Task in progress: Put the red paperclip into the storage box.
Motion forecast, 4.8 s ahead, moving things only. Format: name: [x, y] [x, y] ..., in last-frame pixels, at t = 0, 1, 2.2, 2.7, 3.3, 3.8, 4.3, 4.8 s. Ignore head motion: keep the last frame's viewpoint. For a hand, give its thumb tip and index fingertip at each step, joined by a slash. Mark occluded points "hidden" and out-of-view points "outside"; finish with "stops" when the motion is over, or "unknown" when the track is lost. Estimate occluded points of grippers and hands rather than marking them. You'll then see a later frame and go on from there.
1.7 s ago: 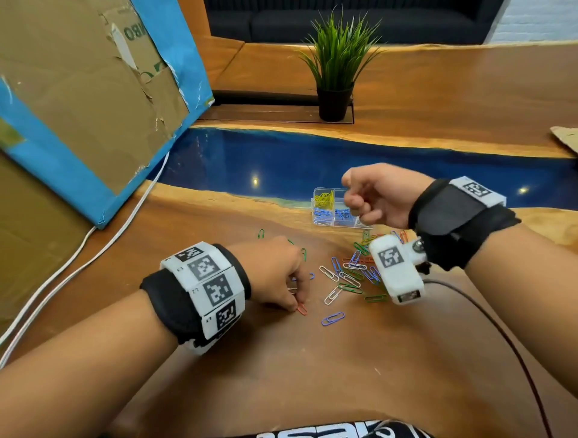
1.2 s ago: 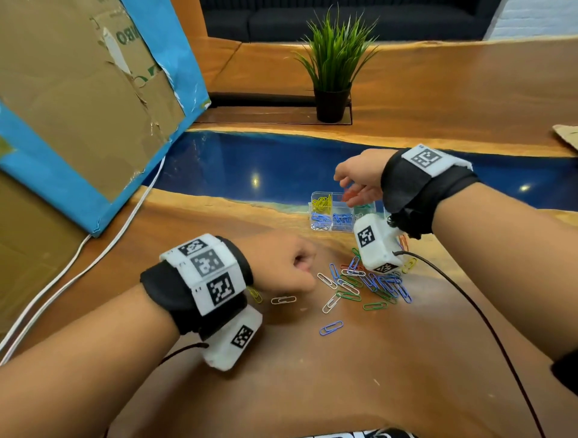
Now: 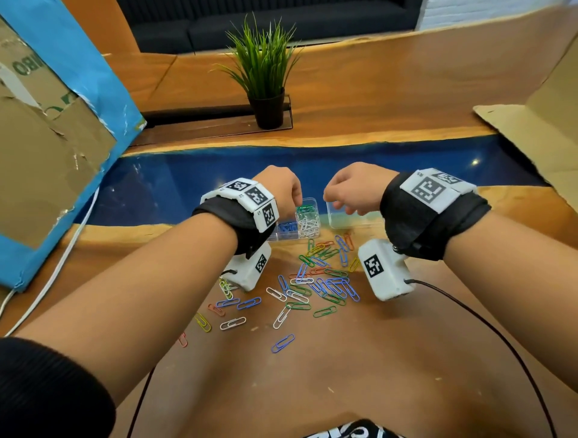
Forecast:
blue paperclip: [249, 303] [249, 303] [249, 303] [254, 299] [239, 268] hidden hidden hidden
bunch of blue paperclips: hidden hidden hidden hidden hidden [339, 285] [357, 278] [309, 218]
left hand: [290, 209]/[301, 208] [235, 295]/[236, 290] [243, 304]/[241, 292] [253, 295]/[250, 294] [243, 252]/[248, 260] [283, 272]/[296, 266] [277, 286]/[271, 283] [257, 215]/[255, 216]
right hand: [324, 193]/[328, 202] [325, 248]/[343, 245] [343, 247]/[342, 254] [337, 259]/[331, 255] [355, 249]/[353, 255] [339, 282]/[352, 284] [335, 269]/[347, 276] [287, 205]/[284, 210]

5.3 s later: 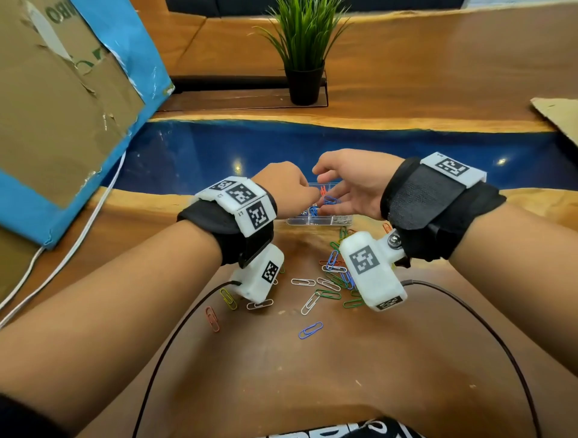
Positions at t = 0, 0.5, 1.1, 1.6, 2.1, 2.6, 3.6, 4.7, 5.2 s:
left hand: [313, 189]/[302, 204] [290, 184]/[307, 187] [309, 217]/[296, 176] [309, 217]/[297, 175] [309, 215]/[296, 175] [309, 216]/[296, 176] [309, 215]/[296, 175] [302, 223]/[290, 165] [284, 225]/[288, 190]
right hand: [312, 171]/[314, 178] [324, 171]/[322, 175] [313, 183]/[307, 187] [313, 193]/[307, 192] [320, 189]/[312, 194] [321, 186]/[317, 194] [321, 169]/[312, 179] [329, 163]/[317, 176] [323, 207]/[294, 201]

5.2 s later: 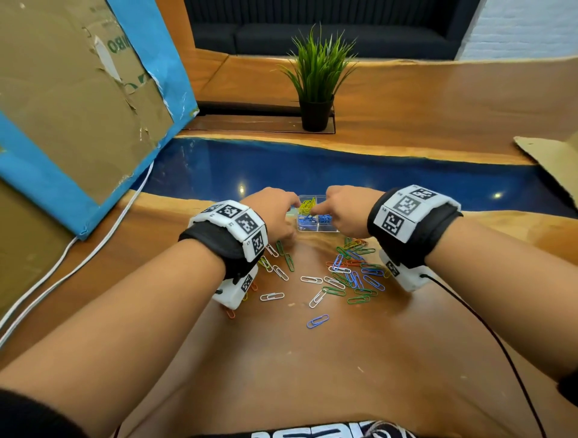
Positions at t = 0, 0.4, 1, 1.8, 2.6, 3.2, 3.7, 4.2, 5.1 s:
blue paperclip: [317, 321] [317, 321] [317, 321] [317, 321] [317, 321] [317, 321] [317, 321] [323, 318] [296, 335]
bunch of blue paperclips: hidden hidden hidden [406, 259] hidden hidden hidden [386, 249] hidden
left hand: [296, 229]/[300, 200] [300, 225]/[300, 201] [346, 251]/[334, 251] [343, 258]/[331, 251] [332, 263]/[331, 255] [318, 270]/[317, 272] [311, 267]/[326, 264] [324, 323]/[318, 309] [313, 308]/[322, 309]
right hand: [331, 214]/[305, 210] [329, 220]/[310, 213] [369, 263]/[366, 264] [390, 246]/[388, 249] [366, 274]/[378, 272] [375, 259]/[359, 265] [351, 277]/[363, 274] [376, 243]/[367, 235] [314, 191]/[311, 187]

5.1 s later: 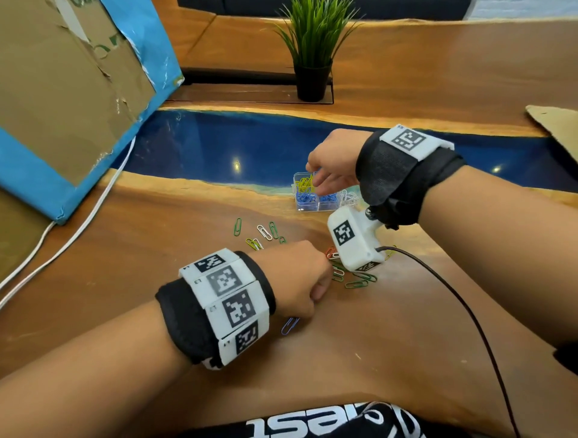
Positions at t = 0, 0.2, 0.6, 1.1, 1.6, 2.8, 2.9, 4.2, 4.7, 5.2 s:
blue paperclip: hidden hidden [354, 239] [354, 239] [353, 236] [367, 201] [383, 187] hidden hidden hidden
left hand: [310, 294]/[318, 296] [304, 285]/[323, 291] [290, 287]/[292, 302] [283, 317]/[289, 320] [290, 307]/[284, 297] [298, 175]/[325, 179] [291, 174]/[319, 178] [271, 227]/[277, 218] [255, 264]/[258, 259] [252, 233]/[264, 235]
right hand: [310, 169]/[307, 164] [324, 170]/[297, 171] [325, 182]/[304, 189] [351, 205]/[348, 214] [350, 237]/[364, 232] [365, 215]/[368, 211] [374, 203]/[371, 198] [342, 190]/[347, 193] [323, 194]/[332, 188] [288, 237]/[288, 238]

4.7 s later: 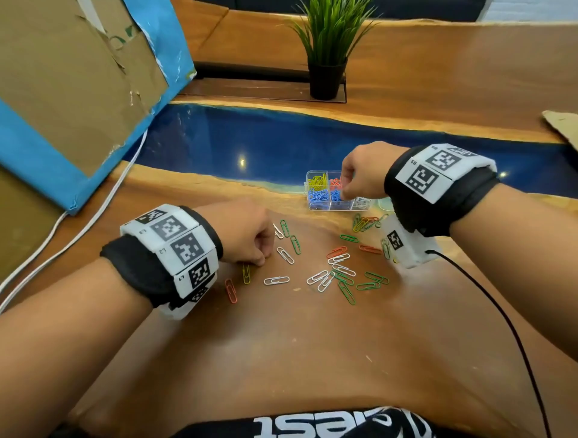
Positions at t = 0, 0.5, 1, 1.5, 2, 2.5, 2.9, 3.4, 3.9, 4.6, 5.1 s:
red paperclip: [369, 249] [369, 249] [369, 249] [369, 249] [369, 249] [369, 249] [369, 249] [369, 249] [369, 249] [363, 249] [399, 216]
left hand: [266, 261]/[269, 256] [264, 231]/[276, 233] [236, 217]/[246, 224] [237, 300]/[241, 292] [235, 295]/[227, 293] [308, 246]/[308, 241] [336, 242]/[338, 241] [352, 240]/[337, 236] [339, 250]/[332, 244] [346, 245]/[338, 240] [346, 250]/[335, 243]
right hand: [336, 194]/[345, 188] [301, 235]/[300, 237] [255, 246]/[247, 237] [275, 226]/[271, 225] [398, 225]/[408, 228] [397, 220]/[392, 224] [392, 208]/[388, 209] [374, 214]/[393, 208] [382, 233]/[387, 231] [362, 246]/[369, 244] [401, 211]/[397, 205]

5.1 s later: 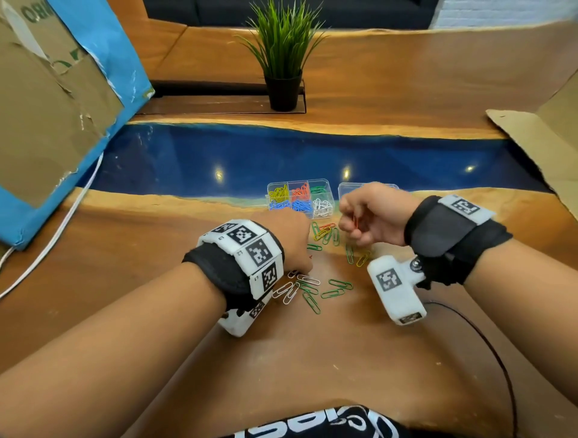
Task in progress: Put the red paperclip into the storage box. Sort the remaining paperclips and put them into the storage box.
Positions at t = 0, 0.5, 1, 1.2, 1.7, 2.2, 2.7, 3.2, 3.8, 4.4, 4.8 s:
bunch of red paperclips: hidden hidden hidden hidden [318, 173] [294, 191] stops
left hand: [310, 260]/[299, 253] [313, 227]/[301, 224] [290, 195]/[282, 193] [281, 193]/[284, 193] [293, 142]/[296, 155] [293, 136]/[299, 155] [285, 209]/[281, 167] [281, 218]/[282, 169] [268, 211]/[268, 199] [253, 243]/[263, 237] [259, 250]/[265, 241]
right hand: [358, 217]/[352, 212] [324, 217]/[325, 219] [328, 239]/[340, 233] [333, 223]/[344, 225] [309, 165]/[300, 171] [295, 161]/[296, 165] [293, 196]/[304, 192] [296, 181]/[300, 179] [304, 196]/[303, 204] [317, 222]/[314, 225] [301, 226]/[318, 219]

